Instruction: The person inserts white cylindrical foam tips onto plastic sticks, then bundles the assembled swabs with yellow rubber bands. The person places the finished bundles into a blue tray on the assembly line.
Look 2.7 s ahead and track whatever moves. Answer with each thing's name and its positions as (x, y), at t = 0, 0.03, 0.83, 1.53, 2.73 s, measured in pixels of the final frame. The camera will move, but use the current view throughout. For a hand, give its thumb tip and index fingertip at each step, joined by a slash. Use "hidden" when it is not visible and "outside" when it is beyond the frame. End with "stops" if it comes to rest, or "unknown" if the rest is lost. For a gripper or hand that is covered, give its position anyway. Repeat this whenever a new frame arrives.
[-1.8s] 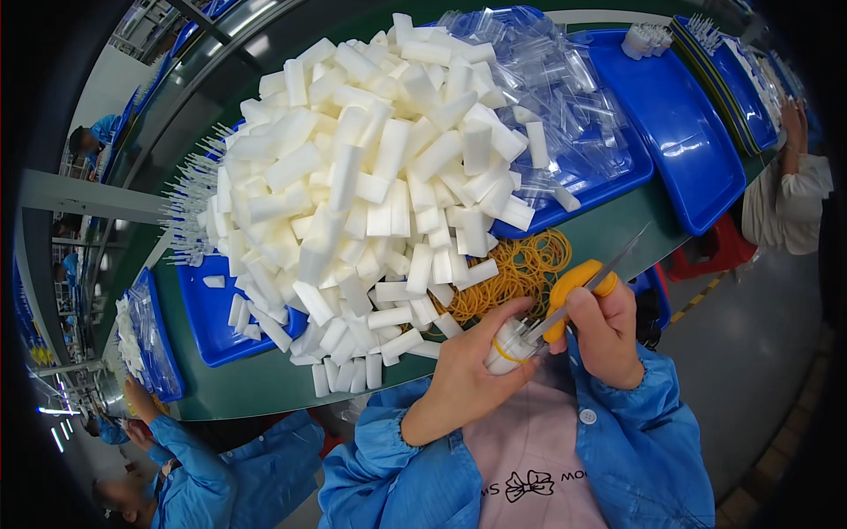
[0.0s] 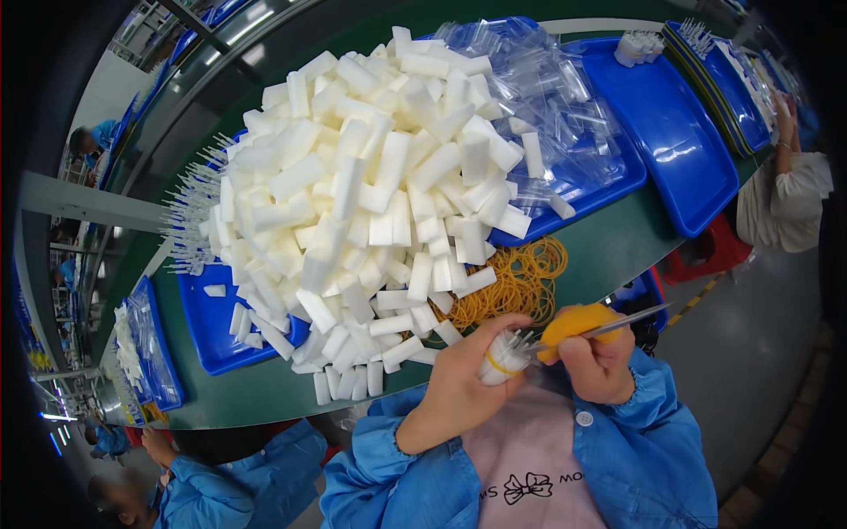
metal tweezers: (609, 325) (608, 325) (616, 216) stops
left hand: (527, 373)/(526, 320) (529, 377)/(528, 321) (488, 366)/(507, 306) (497, 363)/(512, 311) (495, 355)/(530, 321)
right hand: (572, 324)/(556, 324) (585, 316)/(568, 316) (566, 345)/(579, 266) (515, 403)/(508, 321) (513, 399)/(517, 320)

